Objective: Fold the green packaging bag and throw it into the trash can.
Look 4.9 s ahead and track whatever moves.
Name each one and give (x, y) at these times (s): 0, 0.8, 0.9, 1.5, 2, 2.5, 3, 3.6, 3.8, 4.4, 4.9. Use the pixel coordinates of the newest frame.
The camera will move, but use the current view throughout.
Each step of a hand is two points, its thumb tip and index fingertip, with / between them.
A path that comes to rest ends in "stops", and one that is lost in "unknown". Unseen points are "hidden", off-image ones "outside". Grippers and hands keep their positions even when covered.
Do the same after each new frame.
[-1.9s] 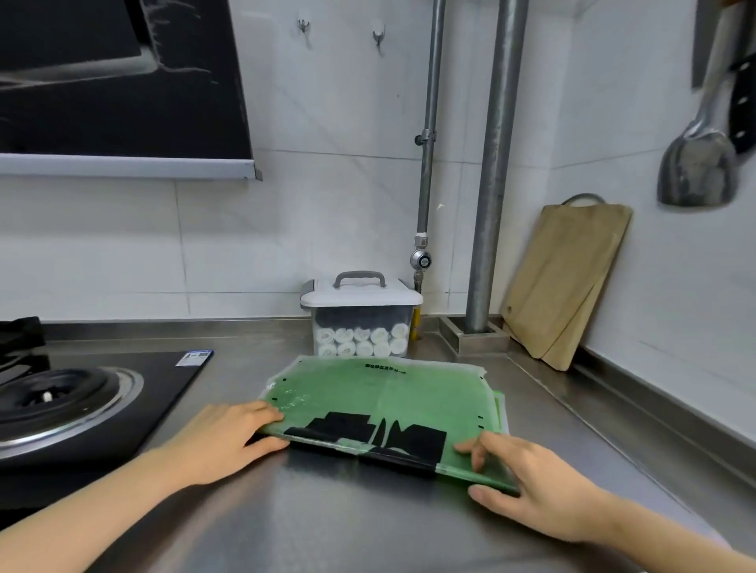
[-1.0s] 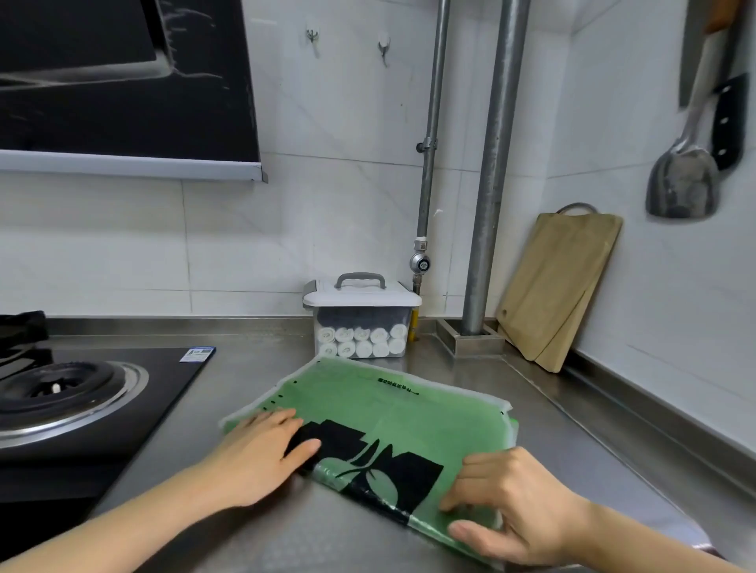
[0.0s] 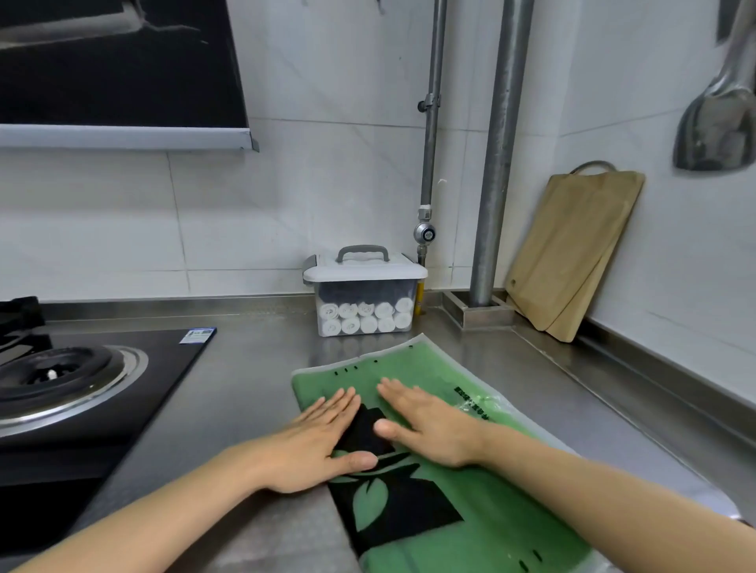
green plastic packaging bag: (431, 467) (438, 502) (429, 514) (414, 570) (401, 549) outside (398, 433) (379, 376) (380, 375) (384, 387) (399, 421)
left hand: (376, 459)/(365, 387) (357, 494)/(362, 410) (344, 501)/(351, 419) outside/(311, 503) outside/(314, 517) (311, 546)/(249, 569) (317, 365)/(317, 391) (290, 392)/(319, 375) (309, 400)/(325, 380) (376, 391)/(322, 366) (385, 403)/(351, 362)
right hand: (377, 425)/(378, 379) (451, 438)/(436, 404) (463, 458)/(441, 419) outside/(463, 476) outside/(468, 490) (507, 520)/(541, 521) (474, 377)/(483, 366) (439, 395)/(448, 405) (428, 414)/(440, 412) (409, 435)/(401, 422) (366, 393)/(352, 366)

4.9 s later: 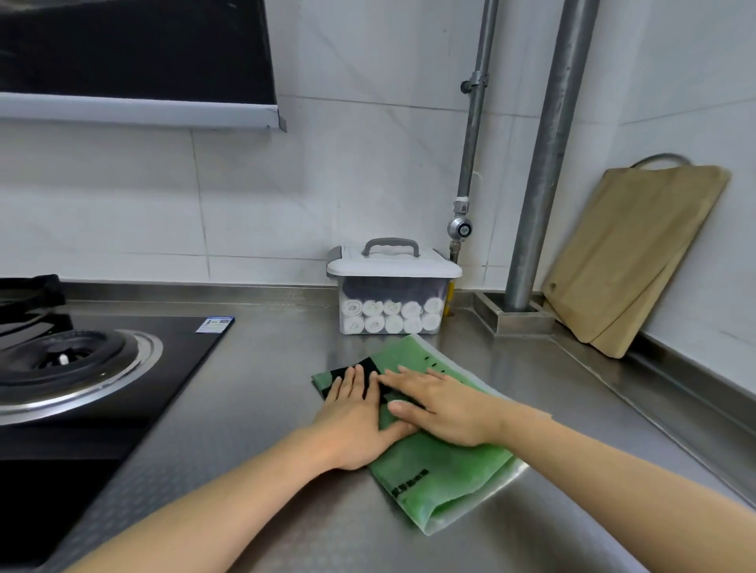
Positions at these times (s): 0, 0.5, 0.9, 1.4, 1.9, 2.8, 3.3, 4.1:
green plastic packaging bag: (425, 437) (413, 418) (408, 410) (407, 452) outside outside outside (441, 497)
left hand: (411, 417)/(374, 366) (409, 410)/(389, 357) (398, 404)/(391, 368) (414, 479)/(392, 397) outside/(401, 471) outside/(363, 545) outside/(364, 554) (371, 436)/(342, 447)
right hand: (390, 405)/(375, 372) (423, 397)/(415, 367) (419, 395)/(417, 365) (421, 437)/(418, 394) outside/(435, 474) outside/(463, 556) outside/(468, 560) (492, 471)/(537, 481)

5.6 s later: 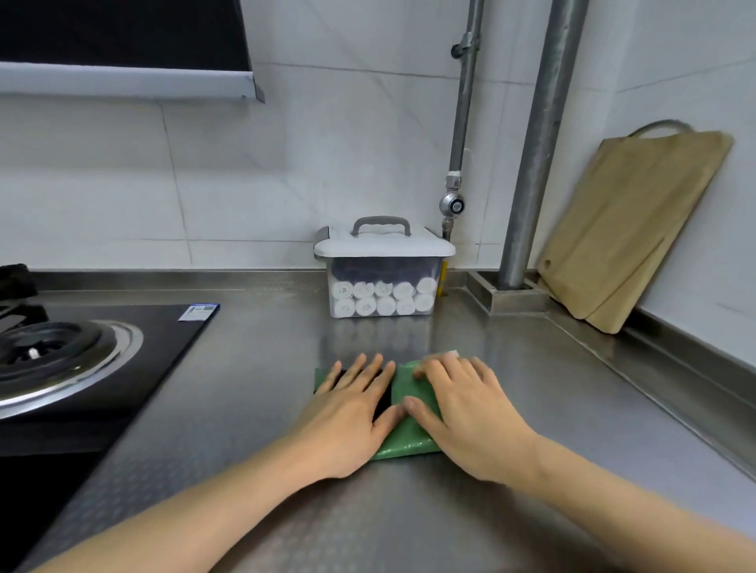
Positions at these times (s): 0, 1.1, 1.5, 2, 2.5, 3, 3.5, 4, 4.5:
green plastic packaging bag: (398, 409) (388, 413) (383, 410) (389, 383) (388, 366) (388, 371) (378, 372) (351, 388) (27, 484)
left hand: (404, 396)/(396, 350) (392, 391)/(383, 346) (338, 368)/(306, 395) (338, 363)/(332, 358) (332, 349)/(328, 344) (330, 352)/(334, 348) (320, 353)/(322, 349) (284, 372)/(278, 371) outside
right hand: (403, 399)/(408, 369) (397, 398)/(398, 358) (399, 396)/(398, 355) (426, 358)/(451, 319) (437, 346)/(430, 365) (438, 351)/(429, 358) (428, 353)/(420, 360) (403, 359)/(396, 364) (137, 408)/(134, 427)

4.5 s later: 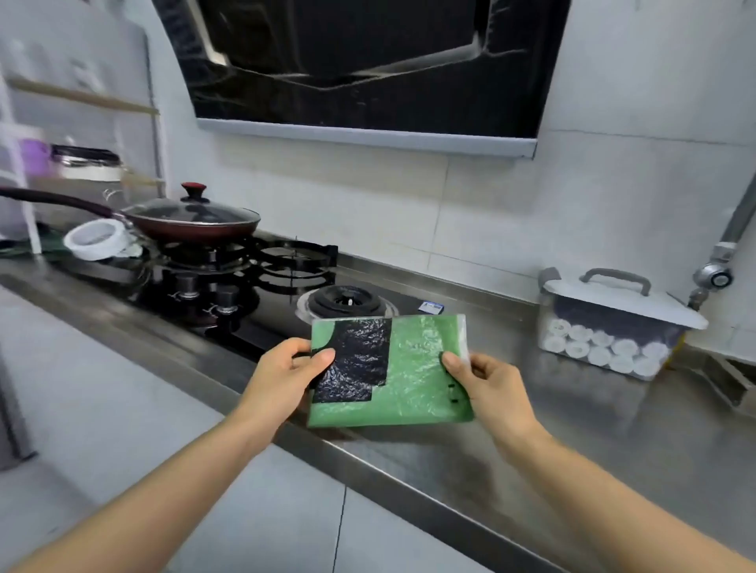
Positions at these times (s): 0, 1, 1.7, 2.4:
green plastic packaging bag: (390, 371) (139, 489) outside outside
left hand: (332, 351)/(335, 352) (83, 504)/(89, 516) outside outside
right hand: (443, 354)/(441, 365) (171, 452)/(173, 469) outside outside

